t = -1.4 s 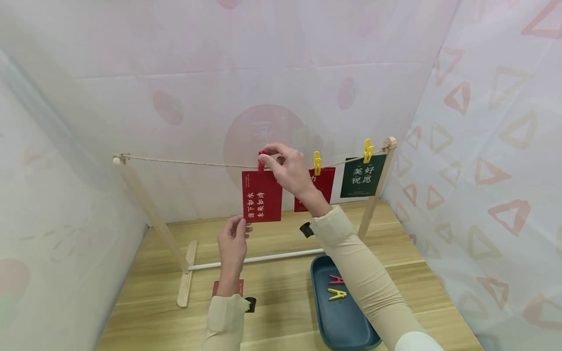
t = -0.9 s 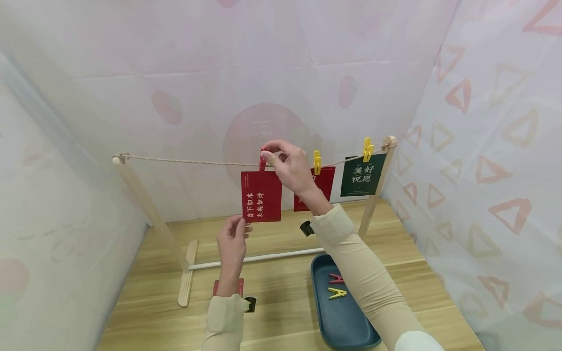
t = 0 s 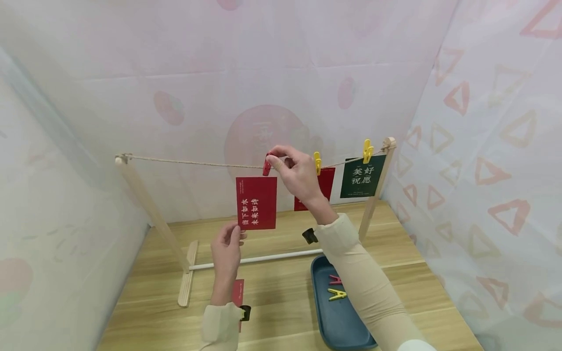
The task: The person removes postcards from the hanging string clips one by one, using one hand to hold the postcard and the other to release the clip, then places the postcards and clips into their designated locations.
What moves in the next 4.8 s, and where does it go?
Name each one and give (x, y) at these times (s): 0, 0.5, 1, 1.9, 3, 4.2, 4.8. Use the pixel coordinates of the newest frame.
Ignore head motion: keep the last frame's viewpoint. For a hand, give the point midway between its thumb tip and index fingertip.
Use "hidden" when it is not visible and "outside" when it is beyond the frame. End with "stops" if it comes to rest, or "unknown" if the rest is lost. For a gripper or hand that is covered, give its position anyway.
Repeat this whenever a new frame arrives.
red postcard with two lines of text: (256, 203) (250, 211) (245, 217) (231, 239) (230, 263) (219, 287) (222, 297)
red clothespin: (267, 166) (268, 181) (270, 205) (289, 233) (312, 258) (330, 290) (333, 298)
left hand: (233, 224) (227, 233) (224, 242) (212, 265) (209, 289) (195, 313) (197, 318)
right hand: (260, 158) (258, 183) (261, 204) (279, 232) (299, 259) (317, 297) (324, 305)

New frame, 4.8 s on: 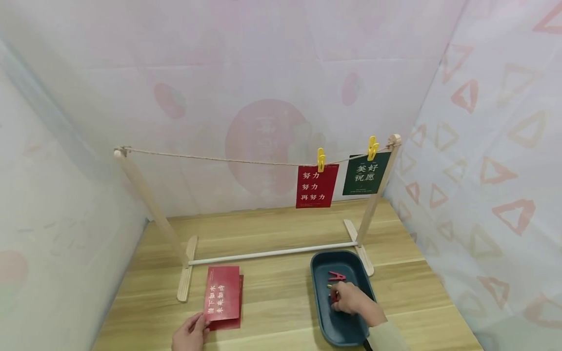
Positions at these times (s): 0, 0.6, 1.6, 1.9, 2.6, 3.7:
left hand: (196, 314) (198, 318) (193, 323) (191, 323) (208, 300) (241, 248)
right hand: (324, 302) (321, 299) (320, 293) (318, 287) (320, 246) (323, 189)

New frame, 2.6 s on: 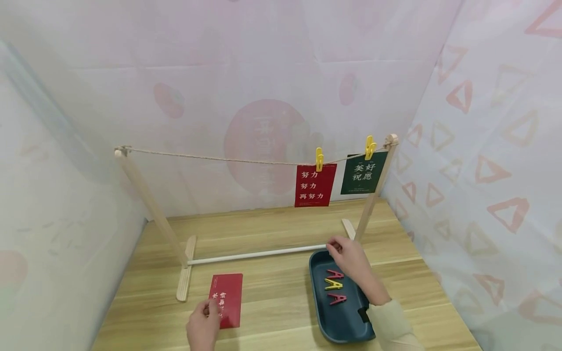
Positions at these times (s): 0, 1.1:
left hand: (207, 299) (240, 247)
right hand: (319, 245) (321, 188)

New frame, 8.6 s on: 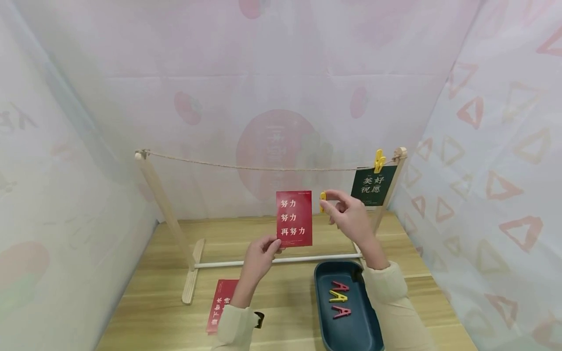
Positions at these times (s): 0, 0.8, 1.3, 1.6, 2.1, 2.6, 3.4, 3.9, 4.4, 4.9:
red postcard with three lines of text: (294, 218) (282, 236) (269, 248) (263, 256) (252, 270) (243, 282) (228, 297) (227, 301) stops
yellow clothespin: (323, 202) (318, 253) (323, 272) (325, 286) (332, 304) (336, 310) (337, 310) (336, 310) (336, 313) (342, 319)
left hand: (274, 240) (263, 256) (250, 268) (244, 274) (232, 288) (222, 300) (205, 312) (202, 315) stops
right hand: (314, 199) (308, 248) (311, 270) (313, 285) (320, 306) (324, 313) (326, 312) (326, 312) (327, 313) (324, 303)

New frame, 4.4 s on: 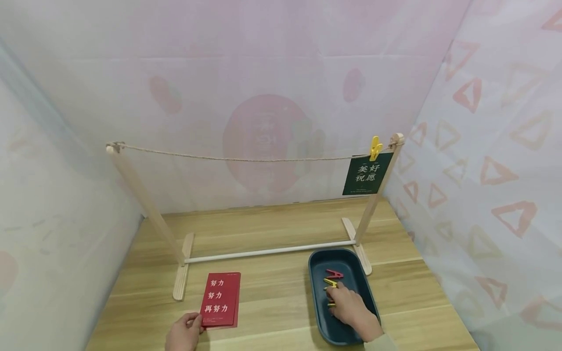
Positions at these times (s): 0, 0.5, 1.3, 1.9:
left hand: (193, 314) (193, 314) (189, 295) (211, 271)
right hand: (322, 304) (319, 293) (336, 242) (353, 201)

